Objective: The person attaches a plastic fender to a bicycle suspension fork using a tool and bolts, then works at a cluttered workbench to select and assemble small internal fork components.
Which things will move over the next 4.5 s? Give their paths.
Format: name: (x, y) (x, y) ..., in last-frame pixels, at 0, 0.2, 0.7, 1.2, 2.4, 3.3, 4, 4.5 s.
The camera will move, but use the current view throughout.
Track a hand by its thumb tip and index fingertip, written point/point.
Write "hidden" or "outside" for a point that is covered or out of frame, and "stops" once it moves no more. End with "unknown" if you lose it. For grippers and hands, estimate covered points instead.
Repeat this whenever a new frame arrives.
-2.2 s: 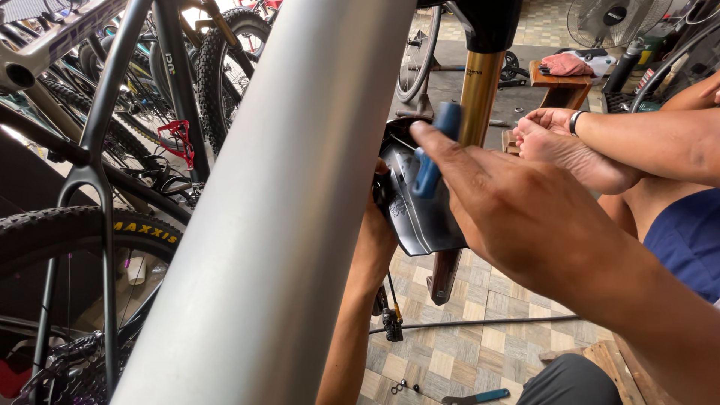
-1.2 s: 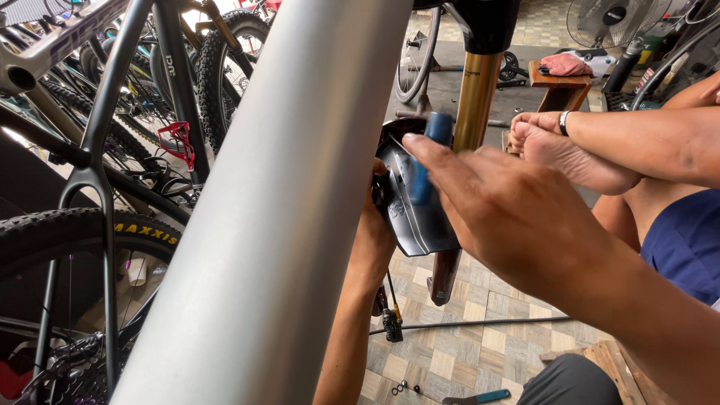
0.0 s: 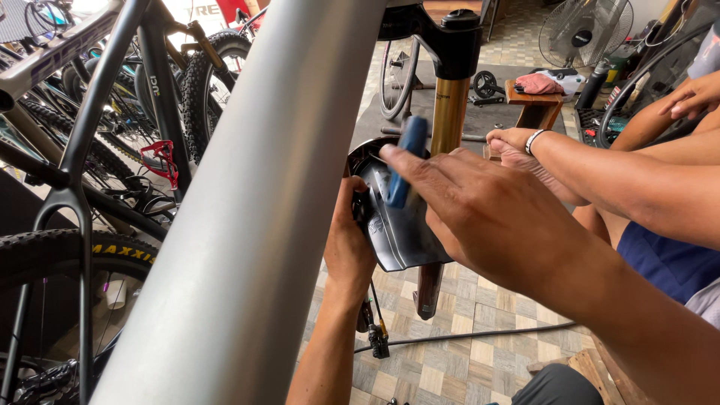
blue T-handle hex key: (406, 161) (416, 175) (397, 192) (413, 172) (407, 168) (408, 203) (398, 175) (409, 188)
right hand: (424, 201)/(394, 150) (412, 199)/(402, 150) (415, 220)/(396, 167) (423, 212)/(397, 159) (430, 210)/(392, 161) (423, 205)/(398, 168) (422, 213)/(379, 173) (391, 204)/(404, 142)

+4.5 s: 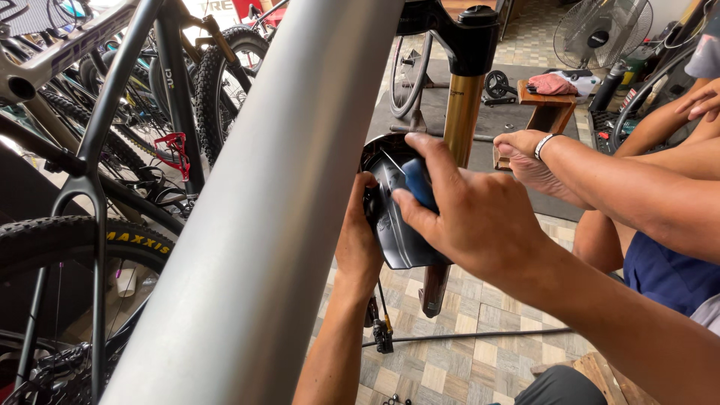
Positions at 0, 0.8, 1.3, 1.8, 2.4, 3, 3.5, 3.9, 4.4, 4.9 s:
blue T-handle hex key: (417, 182) (619, 172) (464, 321) (420, 361) (440, 378) stops
small black bolt: hidden (395, 372) (395, 372) (395, 372) (420, 326) (460, 256) (456, 232) (453, 228) (451, 229) hidden
gold suspension fork with black fender: (399, 219) (405, 208) (381, 195) (368, 208) (373, 212) (377, 195) (399, 199) (406, 204) (407, 205) (413, 207)
left hand: (374, 198)/(370, 181) (367, 208)/(333, 172) (355, 202)/(324, 177) (351, 211)/(310, 191) (352, 207)/(311, 186) (361, 200)/(322, 176) (391, 218)/(357, 182) (379, 219)/(323, 178) (386, 244)/(386, 243) (385, 248)/(380, 249)
right hand: (399, 196)/(413, 135) (559, 189)/(572, 158) (452, 318)/(459, 310) (415, 355)/(418, 348) (392, 366)/(394, 357) (456, 260)/(461, 253) (453, 239)/(462, 226) (447, 235)/(459, 224) (447, 234)/(456, 226) (447, 232)/(457, 218)

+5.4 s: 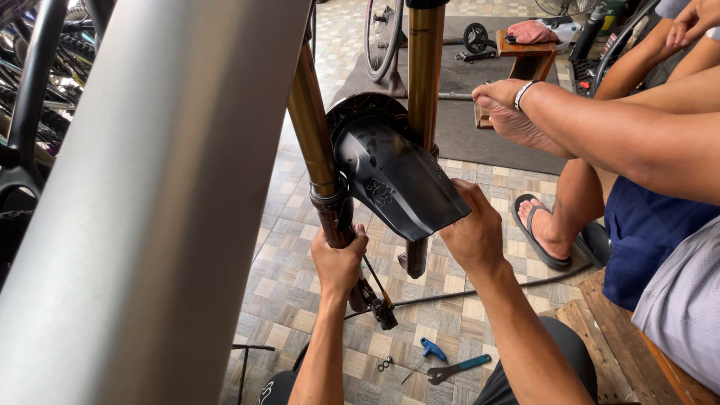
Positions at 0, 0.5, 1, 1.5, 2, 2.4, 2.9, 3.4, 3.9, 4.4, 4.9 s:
small black bolt: (390, 359) (390, 359) (390, 359) (390, 359) (390, 359) (390, 359) (390, 359) (390, 359) (390, 359) (390, 359) (395, 338)
gold suspension fork with black fender: (394, 177) (392, 179) (391, 180) (386, 179) (384, 178) (384, 178) (386, 179) (388, 180) (393, 176) (387, 179) (390, 201)
left hand: (365, 229)/(357, 230) (362, 232)/(355, 231) (361, 232)/(355, 233) (360, 232)/(351, 235) (358, 231)/(350, 233) (357, 232)/(350, 234) (358, 233)/(351, 234) (358, 233)/(351, 234) (359, 231)/(352, 237) (352, 237)/(344, 240) (335, 240)/(327, 242)
right hand: (435, 200)/(441, 185) (436, 199)/(442, 190) (440, 201)/(448, 197) (435, 201)/(442, 189) (434, 198)/(442, 190) (434, 195)/(445, 192) (436, 198)/(444, 195) (435, 200)/(441, 188) (442, 202)/(445, 197) (427, 229)/(427, 244) (371, 369)/(368, 350)

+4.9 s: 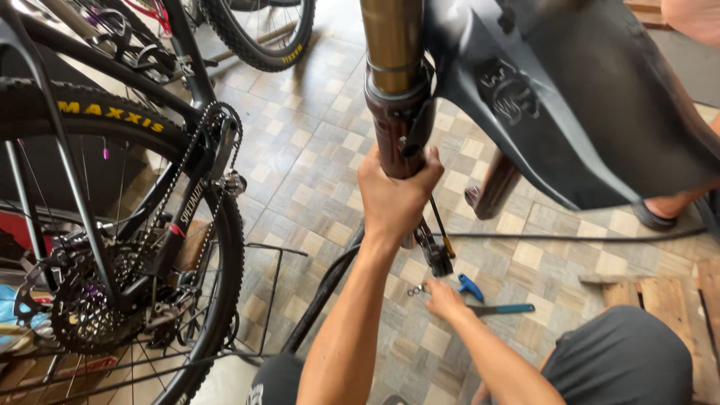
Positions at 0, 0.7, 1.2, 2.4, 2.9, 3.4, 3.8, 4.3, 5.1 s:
small black bolt: (473, 274) (469, 241) (580, 214) (511, 178) (510, 186) (509, 193) (505, 186) (507, 193) (497, 200)
gold suspension fork with black fender: (551, 96) (548, 54) (589, 36) (657, 38) (659, 55) (656, 56) (651, 61) (656, 65) (649, 69)
left hand: (437, 151)/(424, 152) (448, 134)/(434, 136) (478, 139)/(460, 147) (510, 167)/(474, 137) (502, 162)/(472, 166) (493, 171)/(475, 157) (495, 172)/(474, 159) (493, 171)/(474, 160) (487, 171)/(473, 157)
right hand: (424, 297)/(422, 279) (462, 243)/(462, 240) (574, 227)/(566, 195) (484, 199)/(545, 172) (476, 188)/(537, 193) (490, 213)/(539, 188) (498, 239)/(528, 196) (491, 218)/(539, 199) (495, 223)/(521, 206)

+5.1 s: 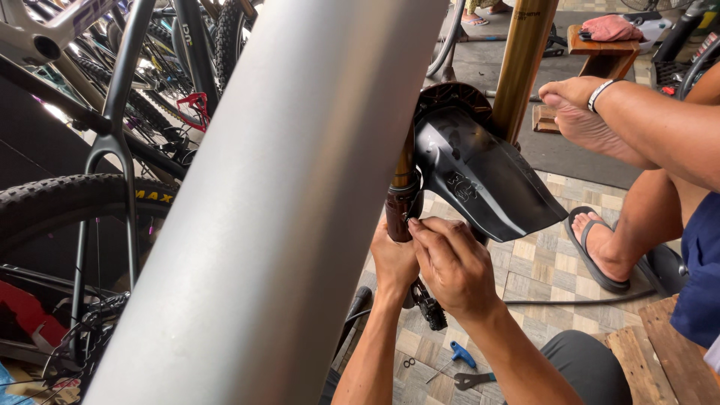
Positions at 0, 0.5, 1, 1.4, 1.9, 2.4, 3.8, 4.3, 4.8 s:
flat wrench with teal handle: (477, 379) (477, 379) (477, 379) (477, 379) (477, 379) (477, 379) hidden (576, 233) (562, 207)
gold suspension fork with black fender: (481, 173) (481, 172) (478, 168) (474, 171) (477, 166) (485, 172) (422, 201) (434, 184) (446, 180)
left hand: (422, 219)/(416, 213) (423, 218)/(416, 216) (420, 217)/(414, 219) (423, 216)/(414, 215) (420, 213)/(416, 215) (421, 214)/(418, 218) (387, 210)/(393, 215) (410, 212)/(410, 209) (415, 211)/(416, 209)
right hand: (411, 231)/(415, 221) (409, 230)/(415, 215) (404, 223)/(420, 219) (411, 219)/(420, 218) (410, 221)/(418, 217) (401, 219)/(415, 221) (472, 342)/(468, 338) (559, 248)/(554, 240) (529, 216)/(542, 205)

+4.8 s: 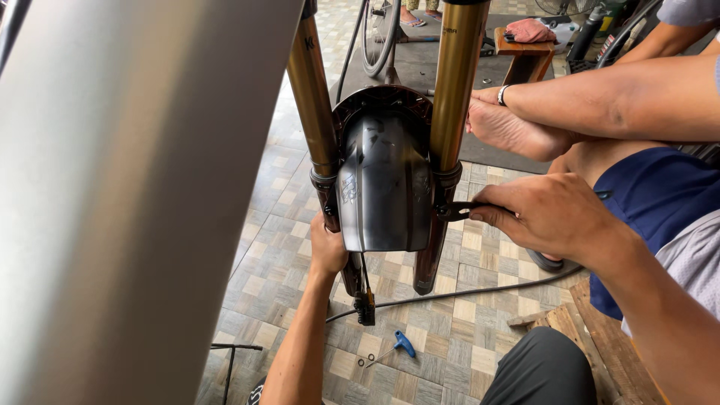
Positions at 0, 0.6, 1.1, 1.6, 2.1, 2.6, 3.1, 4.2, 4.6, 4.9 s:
flat wrench with teal handle: (512, 205) (511, 205) (443, 235) (537, 256) (540, 187) (535, 175) (496, 211) (528, 161) (518, 175) (471, 208)
gold suspension fork with black fender: (384, 182) (384, 180) (379, 177) (368, 196) (363, 196) (360, 192) (361, 186) (366, 181) stops
left hand: (354, 217)/(354, 215) (354, 216)/(354, 214) (352, 216)/(352, 217) (345, 229)/(347, 231) (345, 232)/(343, 235) (342, 227)/(344, 234) (341, 224)/(343, 230) (344, 217)/(345, 218) stops
right hand: (471, 215)/(481, 202) (466, 217)/(473, 208) (438, 231)/(428, 236) (505, 259)/(507, 232) (491, 210)/(491, 194) (474, 206)/(474, 190) (456, 221)/(464, 211) (480, 184)/(464, 174) (473, 194)/(467, 182) (454, 213)/(455, 208)

